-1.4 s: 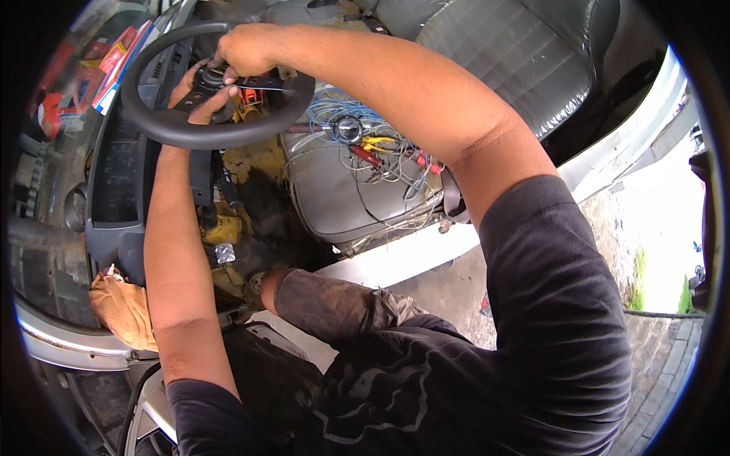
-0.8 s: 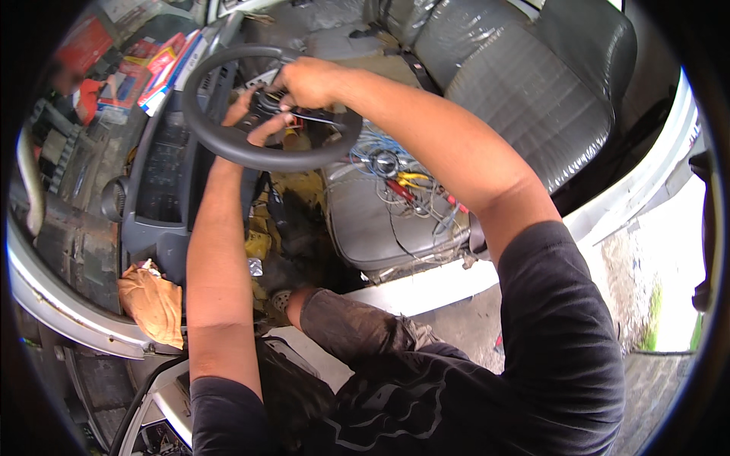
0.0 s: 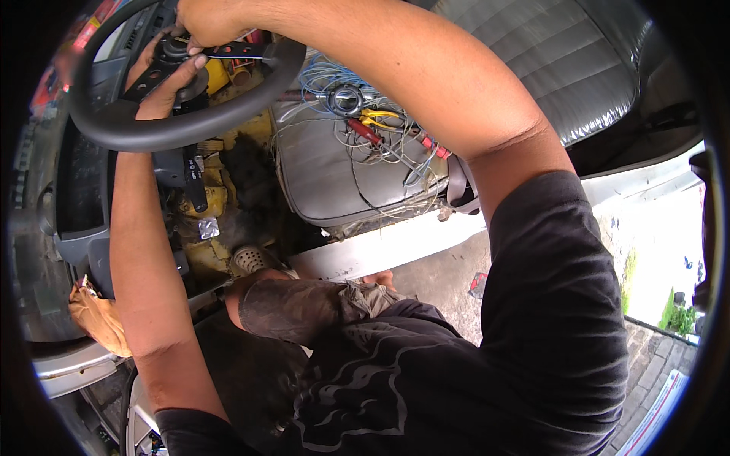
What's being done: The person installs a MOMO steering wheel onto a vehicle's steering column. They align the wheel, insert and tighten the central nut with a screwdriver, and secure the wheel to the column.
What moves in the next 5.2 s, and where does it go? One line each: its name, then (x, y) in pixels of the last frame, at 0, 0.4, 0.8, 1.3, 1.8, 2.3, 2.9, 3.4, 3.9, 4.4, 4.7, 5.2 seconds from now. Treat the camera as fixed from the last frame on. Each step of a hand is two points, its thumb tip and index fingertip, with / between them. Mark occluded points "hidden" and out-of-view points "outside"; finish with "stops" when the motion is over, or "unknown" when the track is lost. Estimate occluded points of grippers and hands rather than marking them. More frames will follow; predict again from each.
black MOMO steering wheel: (177, 55) (186, 56) (190, 59) (184, 72) stops
left hand: (201, 56)/(189, 34) (209, 65)/(184, 33) (228, 66)/(170, 46) (213, 92)/(171, 50) (219, 94)/(167, 60) (220, 88)/(165, 61) (218, 101)/(157, 68) (222, 115)/(158, 64) (228, 89)/(152, 61) (227, 95)/(152, 74) (227, 94)/(152, 75) (222, 93)/(147, 68)
right hand: (196, 50)/(203, 33) (206, 57)/(189, 41) (215, 57)/(187, 43) (217, 59)/(185, 52) (214, 55)/(181, 50) (211, 67)/(184, 51) (214, 73)/(184, 57) (213, 72)/(182, 55) (211, 73)/(184, 49) stops

